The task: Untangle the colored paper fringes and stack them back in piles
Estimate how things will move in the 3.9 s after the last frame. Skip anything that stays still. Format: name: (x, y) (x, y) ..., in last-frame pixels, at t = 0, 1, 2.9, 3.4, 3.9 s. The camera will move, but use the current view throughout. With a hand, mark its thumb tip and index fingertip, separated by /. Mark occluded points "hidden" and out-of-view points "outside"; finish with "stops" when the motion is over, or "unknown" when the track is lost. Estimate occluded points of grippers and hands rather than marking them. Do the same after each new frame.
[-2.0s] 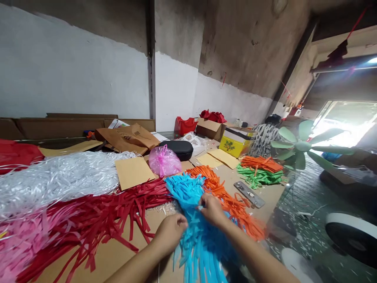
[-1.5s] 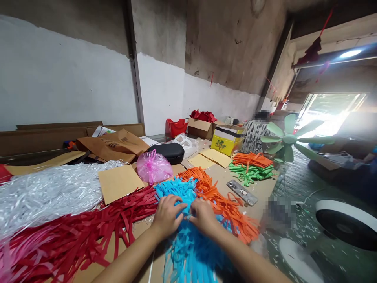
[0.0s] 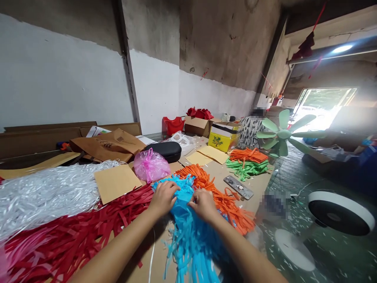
blue fringed paper sheet: (184, 203) (186, 209) outside outside outside
left hand: (177, 195)/(179, 190) (187, 196)/(183, 194) unknown
right hand: (189, 202)/(192, 204) (182, 226)/(182, 222) outside outside outside

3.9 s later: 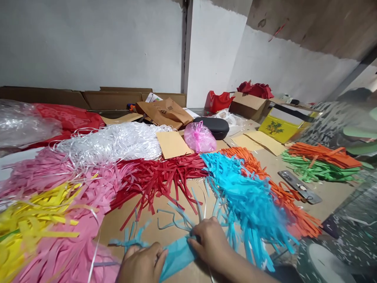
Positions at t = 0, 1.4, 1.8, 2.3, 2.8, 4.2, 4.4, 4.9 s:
blue fringed paper sheet: (177, 256) (181, 251) (176, 247) (175, 247) (178, 247) (176, 241) (179, 239) (176, 242)
right hand: (190, 240)/(195, 244) (202, 251)/(197, 228) (193, 243)/(196, 245) (194, 238)/(195, 239) (191, 244)/(190, 238) (189, 237)/(191, 237) (186, 236)/(186, 233) (193, 235)/(194, 235)

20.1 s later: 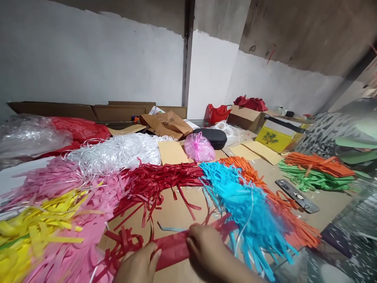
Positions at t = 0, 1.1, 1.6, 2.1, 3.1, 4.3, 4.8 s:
red fringed paper sheet: (173, 248) (175, 243) (171, 240) (170, 238) (175, 244) (173, 246) (176, 245)
left hand: (153, 248)/(157, 254) (165, 255)/(165, 248) (156, 242)/(152, 251) (161, 250)/(163, 244) unknown
right hand: (192, 239)/(192, 244) (184, 248)/(186, 244) (187, 233)/(189, 235) (185, 238)/(185, 237) (192, 236)/(193, 236) (179, 242)/(182, 240) (190, 239)/(192, 239)

